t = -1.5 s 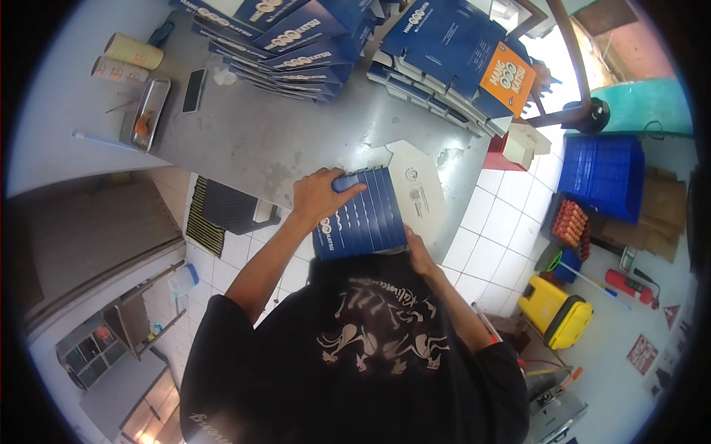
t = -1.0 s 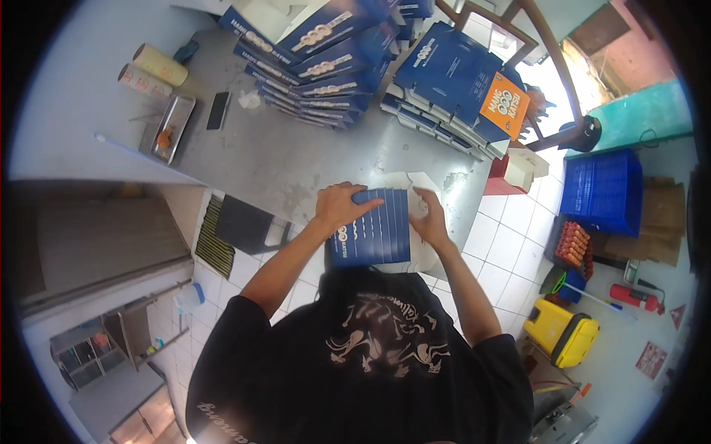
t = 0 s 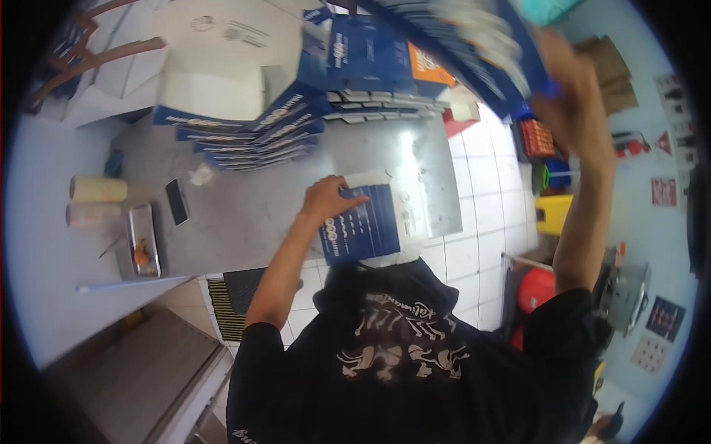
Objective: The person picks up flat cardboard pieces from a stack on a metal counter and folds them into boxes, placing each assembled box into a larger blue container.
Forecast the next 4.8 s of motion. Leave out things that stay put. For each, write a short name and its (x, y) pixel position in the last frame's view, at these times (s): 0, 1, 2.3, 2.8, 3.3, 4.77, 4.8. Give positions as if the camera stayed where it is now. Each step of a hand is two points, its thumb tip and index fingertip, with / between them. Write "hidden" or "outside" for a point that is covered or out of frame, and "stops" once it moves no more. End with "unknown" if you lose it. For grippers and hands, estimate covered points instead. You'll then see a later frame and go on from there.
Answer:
nested stack of blue boxes: (362, 225) (346, 236) (336, 236) (341, 235) (353, 231) (338, 230) (339, 228)
blue and white folded box: (467, 44) (391, 234) (372, 234) (374, 228) hidden hidden hidden
blue and white folded box: (231, 72) (231, 72) (231, 72) (231, 72) (231, 72) (401, 214) (402, 213)
left hand: (366, 203)/(343, 191) (366, 219)/(378, 195) (352, 216)/(362, 189) (356, 211)/(360, 188) (367, 206)/(368, 186) (357, 212)/(370, 190) (357, 212)/(371, 190)
right hand: (518, 83)/(507, 60) (428, 212)/(424, 205) (359, 205)/(369, 190) (365, 198)/(370, 185) (392, 163)/(403, 145) (413, 220)/(410, 214) (422, 213)/(420, 205)

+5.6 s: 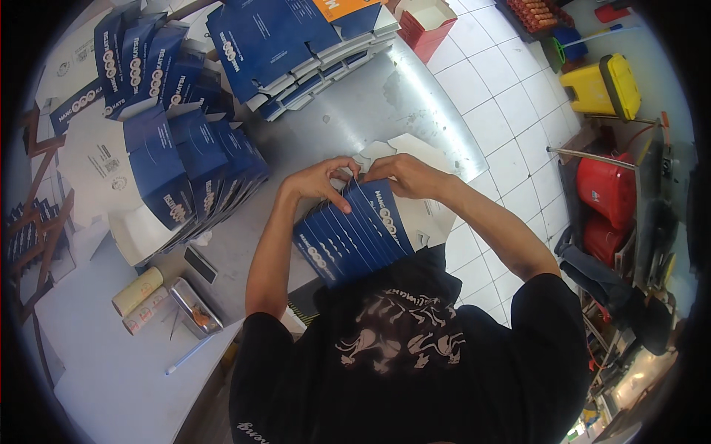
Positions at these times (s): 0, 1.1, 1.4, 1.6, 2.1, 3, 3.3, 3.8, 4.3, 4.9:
nested stack of blue boxes: (342, 239) (340, 241) (341, 241) (344, 238) (351, 221) (348, 228) (343, 231) (342, 233) (344, 232) (348, 232)
blue and white folded box: (133, 183) (133, 183) (133, 183) (133, 183) (133, 183) (410, 174) (399, 195) (389, 204) stops
left hand: (347, 214)/(356, 181) (336, 217)/(349, 185) (342, 211)/(344, 179) (341, 206)/(339, 180) (357, 192)/(359, 161) (357, 202)/(358, 171) (355, 210)/(361, 173) (351, 209)/(358, 176) (352, 208)/(357, 166) (351, 198)/(345, 175)
right hand: (387, 186)/(366, 184) (364, 196)/(352, 190) (341, 190)/(345, 170) (339, 194)/(339, 169) (322, 163)/(288, 153) (428, 217)/(414, 211) (436, 233)/(415, 234) (382, 176)/(369, 172) (375, 181)/(365, 174) (367, 170)/(363, 163)

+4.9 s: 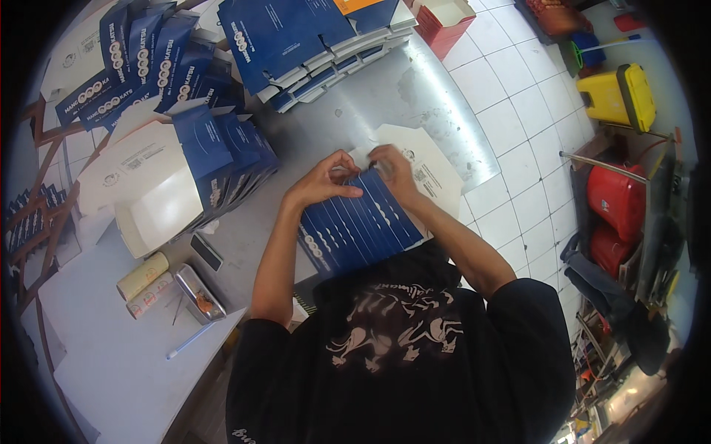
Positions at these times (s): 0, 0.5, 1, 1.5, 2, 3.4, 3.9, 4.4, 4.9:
nested stack of blue boxes: (355, 228) (355, 228) (357, 228) (357, 224) (353, 222) (341, 223) (338, 228) (339, 231) (344, 232)
blue and white folded box: (153, 183) (153, 183) (153, 183) (153, 183) (154, 165) (391, 196) (386, 202) (385, 202) (391, 207)
left hand: (360, 194)/(355, 170) (356, 193)/(351, 177) (357, 195)/(351, 176) (359, 190)/(352, 172) (351, 190)/(338, 161) (353, 197)/(369, 165) (347, 201)/(358, 171) (345, 204)/(354, 176) (349, 207)/(362, 180)
right hand: (378, 166)/(374, 159) (405, 209)/(401, 193) (372, 180)/(365, 171) (374, 184)/(375, 163) (198, 212)/(187, 207) (393, 169)/(385, 159) (391, 170)/(371, 170) (387, 172)/(370, 171) (380, 182)/(369, 177)

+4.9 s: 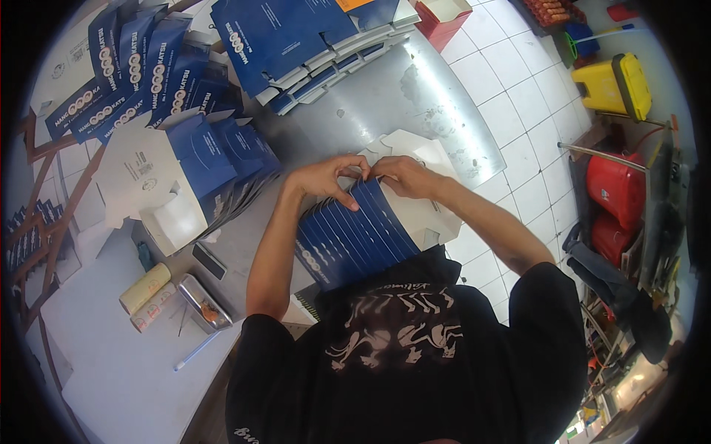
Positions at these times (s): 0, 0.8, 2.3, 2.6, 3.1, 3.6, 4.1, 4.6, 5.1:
nested stack of blue boxes: (351, 236) (351, 233) (342, 225) (345, 235) (336, 236) (336, 240) (339, 242) (343, 233) (342, 235)
blue and white folded box: (161, 180) (161, 180) (182, 176) (417, 161) (396, 200) (382, 214) (387, 214) (390, 202) hidden
left hand: (355, 211)/(367, 182) (355, 189)/(351, 168) (344, 187)/(327, 184) (359, 198)/(357, 162) (346, 208)/(357, 177) (340, 211)/(353, 180) (344, 210)/(341, 181) (344, 197)/(336, 186) (339, 192)/(324, 172)
right hand: (384, 183)/(373, 178) (360, 175)/(357, 152) (257, 178)/(252, 172) (427, 219)/(414, 208) (437, 225)/(420, 217) (375, 184)/(359, 182) (364, 186)/(360, 178) (393, 175)/(387, 155) (236, 225)/(210, 226)

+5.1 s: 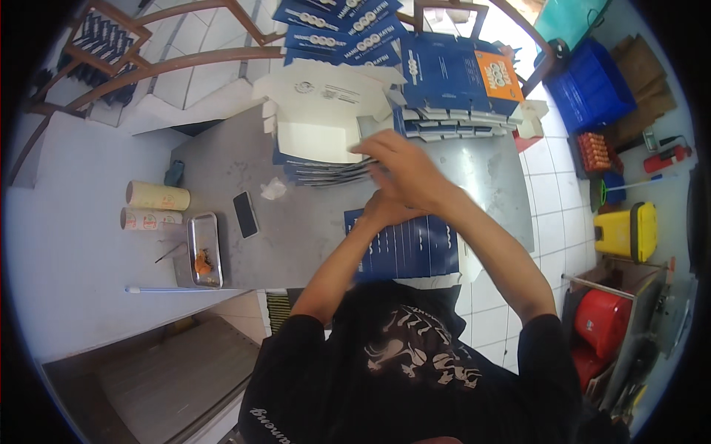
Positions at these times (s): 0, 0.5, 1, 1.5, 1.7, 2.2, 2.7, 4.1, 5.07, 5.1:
blue and white folded box: (328, 120) (487, 111) (462, 239) (458, 241) (457, 239) (453, 246) (448, 225) hidden hidden hidden
blue and white folded box: hidden (342, 126) (342, 126) (342, 126) (342, 126) (342, 126) (342, 126) (400, 120) (459, 238) (455, 239)
left hand: (427, 210)/(419, 192) (431, 217)/(420, 205) (439, 226)/(448, 211) (429, 222)/(445, 207) (423, 226)/(440, 211) (431, 229)/(444, 209) (422, 215)/(414, 195) (429, 208)/(415, 196) (427, 221)/(440, 205) (426, 221)/(440, 205)
right hand: (376, 169)/(361, 153) (454, 196)/(458, 186) (462, 255)/(454, 254) (458, 219)/(454, 211) (456, 223)/(451, 214) (442, 228)/(444, 217) (461, 253)/(457, 243) (446, 155)/(443, 153) (473, 216)/(469, 207) (465, 211)/(462, 202)

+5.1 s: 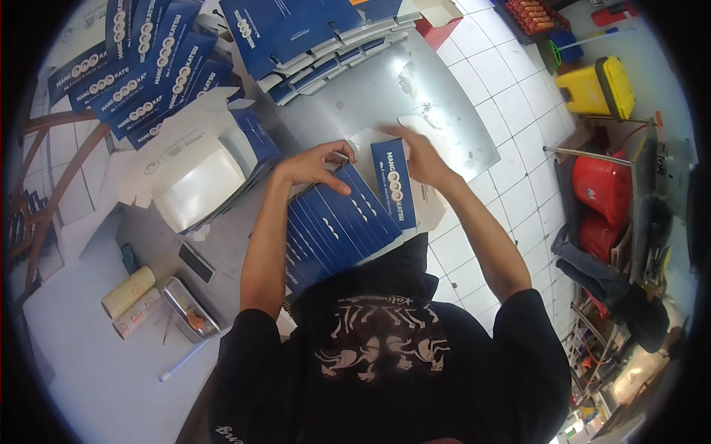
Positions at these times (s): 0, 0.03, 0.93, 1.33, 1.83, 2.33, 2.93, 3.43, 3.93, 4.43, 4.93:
nested stack of blue boxes: (336, 228) (333, 228) (335, 235) (331, 234) (330, 224) (325, 221) (313, 230) (321, 222) (337, 217) stops
blue and white folded box: (398, 183) (394, 186) (376, 207) (372, 205) (376, 192) hidden hidden hidden hidden hidden hidden
blue and white folded box: (194, 172) (194, 172) (194, 172) (194, 172) (194, 172) (194, 172) (202, 158) (408, 75) (396, 177) (393, 186) (395, 196)
left hand: (346, 193)/(354, 162) (345, 193)/(355, 162) (344, 203)/(340, 176) (341, 201)/(326, 185) (341, 192)/(324, 162) (376, 249)/(350, 197) (384, 247)/(351, 199) (369, 198)/(343, 156) (350, 191)/(358, 150) (347, 190)/(353, 152) (353, 190)/(355, 151)
right hand: (401, 154)/(391, 146) (389, 153)/(380, 145) (367, 184)/(363, 177) (355, 181)/(357, 168) (380, 166)/(375, 145) (399, 231)/(396, 216) (213, 215)/(197, 206) (385, 155)/(382, 148) (400, 179)/(389, 179) (379, 161)/(367, 149) (373, 167)/(366, 159)

